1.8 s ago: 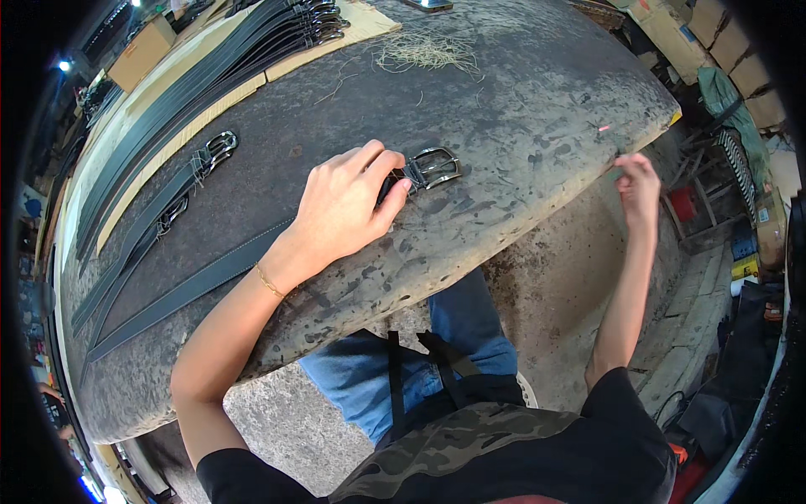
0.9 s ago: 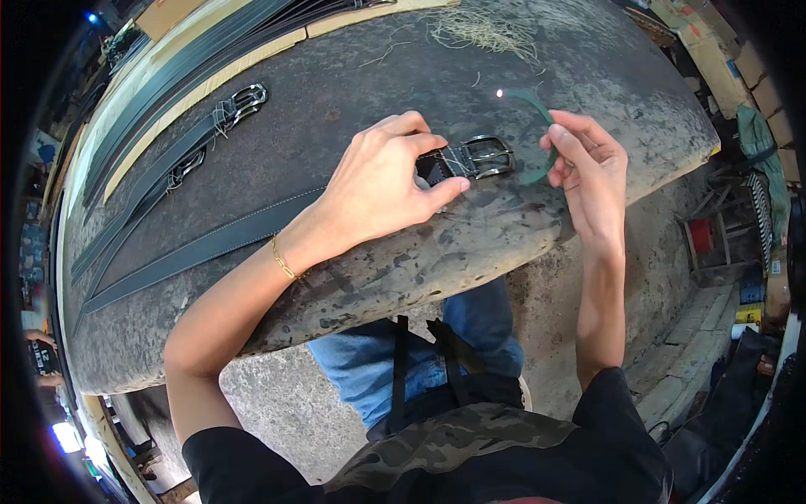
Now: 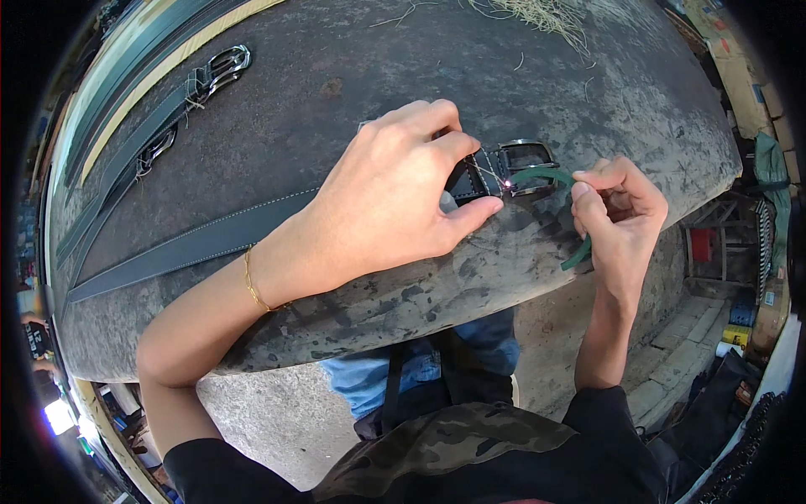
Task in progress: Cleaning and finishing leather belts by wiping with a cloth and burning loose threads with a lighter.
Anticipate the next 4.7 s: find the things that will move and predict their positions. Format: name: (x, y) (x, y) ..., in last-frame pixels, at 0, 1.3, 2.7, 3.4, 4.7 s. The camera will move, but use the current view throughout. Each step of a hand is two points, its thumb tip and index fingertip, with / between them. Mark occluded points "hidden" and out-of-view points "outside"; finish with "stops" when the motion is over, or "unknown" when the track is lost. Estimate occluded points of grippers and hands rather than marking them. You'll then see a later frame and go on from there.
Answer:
black leather belt with metal buckle: (258, 223) (245, 226) (245, 226) (248, 226) (284, 194)
green smoldering incense coil piece: (569, 184) (605, 166) (513, 166) (514, 162) (643, 136)
left hand: (475, 201)/(462, 147) (468, 188)/(494, 173) (426, 177)/(424, 171) (429, 177)/(427, 171) outside
right hand: (572, 187)/(578, 188) (609, 167)/(611, 165) (519, 183)/(534, 187) (519, 180)/(537, 184) (649, 154)/(646, 152)

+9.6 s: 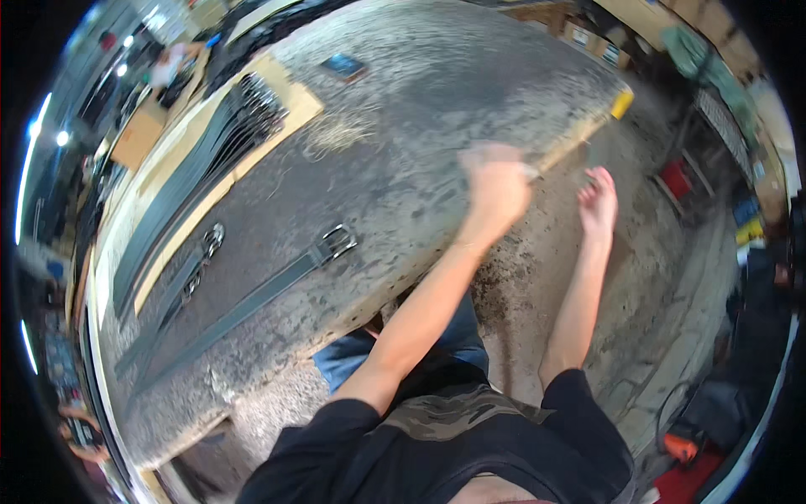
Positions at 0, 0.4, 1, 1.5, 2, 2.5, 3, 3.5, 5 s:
black leather belt with metal buckle: (252, 302) (252, 302) (234, 316) (228, 321) (233, 279) (183, 203) (211, 208) (216, 204) (194, 213)
green smoldering incense coil piece: (588, 157) (635, 250) (554, 163) (328, 183) (384, 62) (303, 47) (297, 96) (308, 91) (297, 103)
gray wiping cloth: (519, 166) (500, 224) (399, 190) stops
left hand: (515, 178)/(516, 165) (505, 251)/(512, 236) (329, 273)/(314, 249) (317, 267)/(302, 243) (190, 344)/(182, 331) (101, 311)/(91, 303) (161, 260)/(155, 254) (160, 254)/(154, 246) (243, 166)/(247, 149)
right hand: (594, 171)/(598, 166) (632, 259)/(630, 251) (560, 180)/(550, 171) (337, 169)/(340, 174) (380, 63)/(395, 63) (298, 56)/(312, 53) (291, 103)/(301, 98) (303, 102)/(309, 101) (301, 103)/(307, 102)

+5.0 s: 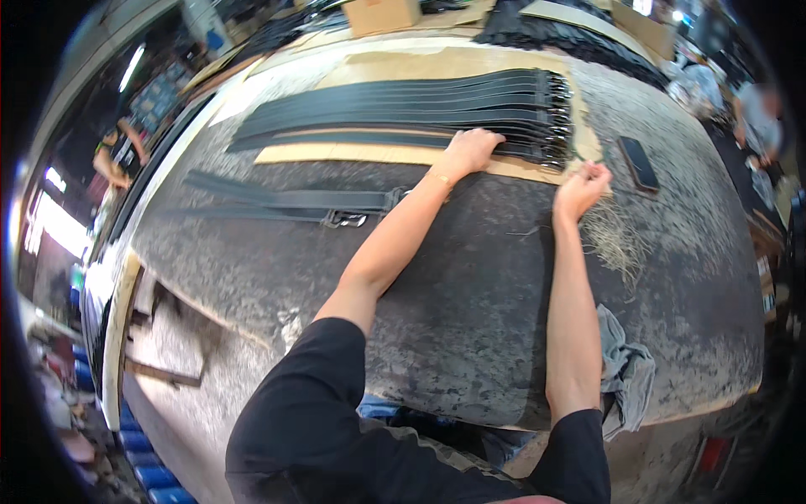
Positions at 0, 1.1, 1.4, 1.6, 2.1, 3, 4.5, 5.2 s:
black leather belt with metal buckle: (302, 198) (302, 198) (302, 198) (302, 198) (302, 198) (286, 202) (303, 255) (303, 263)
green smoldering incense coil piece: (584, 156) (596, 160) (592, 159) (591, 160) (596, 165) (475, 131) (471, 152) (464, 152)
left hand: (486, 153)/(501, 140) (321, 137)/(325, 132) (296, 138)/(302, 134) (282, 144)/(288, 136) (263, 141)/(270, 129) (388, 210)/(380, 185) (445, 325)/(445, 296) (442, 322)/(441, 297)
right hand: (589, 162)/(591, 165) (597, 159)/(601, 163) (598, 157)/(599, 162) (597, 158)/(597, 165) (600, 162)/(605, 164) (492, 131)/(494, 137) (466, 161)/(465, 163) (460, 161)/(460, 157)

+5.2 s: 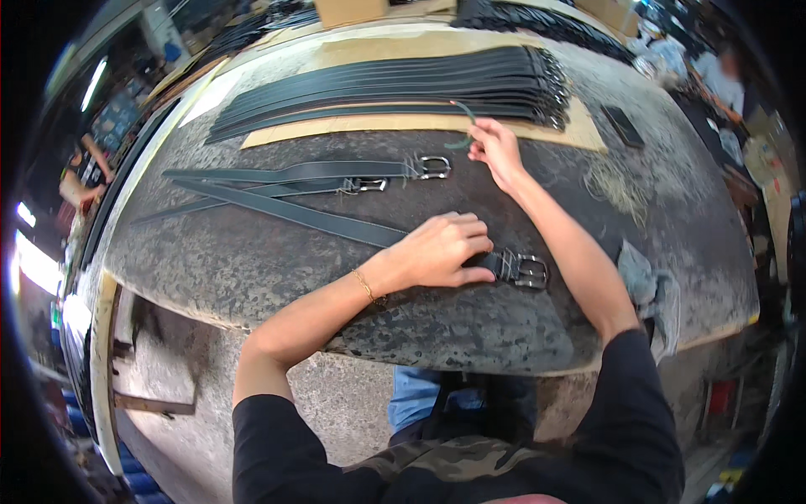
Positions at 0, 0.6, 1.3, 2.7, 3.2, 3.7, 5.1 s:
black leather belt with metal buckle: (340, 226) (341, 231) (384, 238) stops
green smoldering incense coil piece: (471, 120) (672, 169) (725, 357) (697, 334) (706, 362) (696, 399) (708, 307)
gray wiping cloth: (650, 290) (650, 290) (656, 311) (600, 340) (632, 355) (645, 170) (626, 317)
left hand: (485, 277)/(481, 252) (482, 270)/(480, 243) (644, 321)/(655, 298) (583, 358)/(611, 341) (613, 356)/(643, 358) (637, 168)/(659, 164) (603, 342)/(611, 334)
right hand: (469, 128)/(466, 125) (687, 187)/(674, 174) (715, 370)/(721, 362) (688, 339)/(691, 342) (699, 373)/(704, 369) (692, 405)/(696, 402) (710, 314)/(715, 308)

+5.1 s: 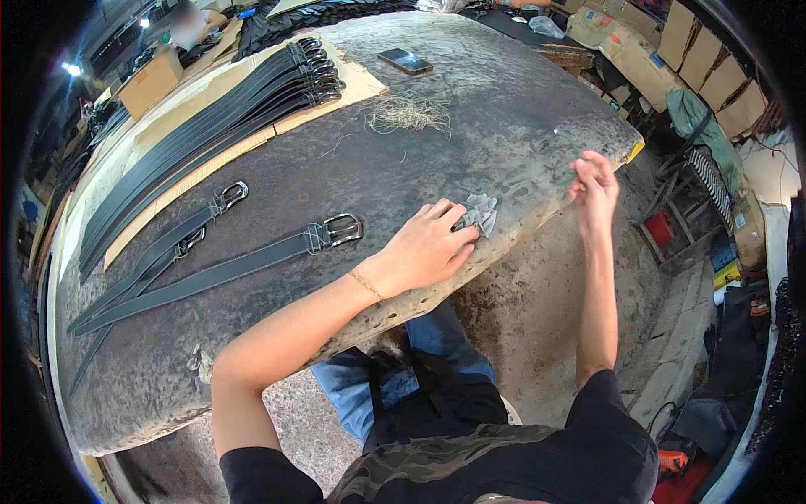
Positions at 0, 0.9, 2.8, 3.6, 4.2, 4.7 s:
green smoldering incense coil piece: (570, 157) (508, 183) (489, 159) (498, 145) (495, 142) (502, 142)
gray wiping cloth: (476, 214) (478, 220) (443, 208) stops
left hand: (468, 249)/(471, 238) (469, 260)/(474, 243) (465, 284)/(474, 264) (384, 440)/(379, 438) (390, 438)/(382, 419) (402, 431)/(395, 419)
right hand: (576, 162)/(579, 154) (513, 171)/(511, 166) (499, 164)/(497, 155) (505, 159)/(503, 149) stops

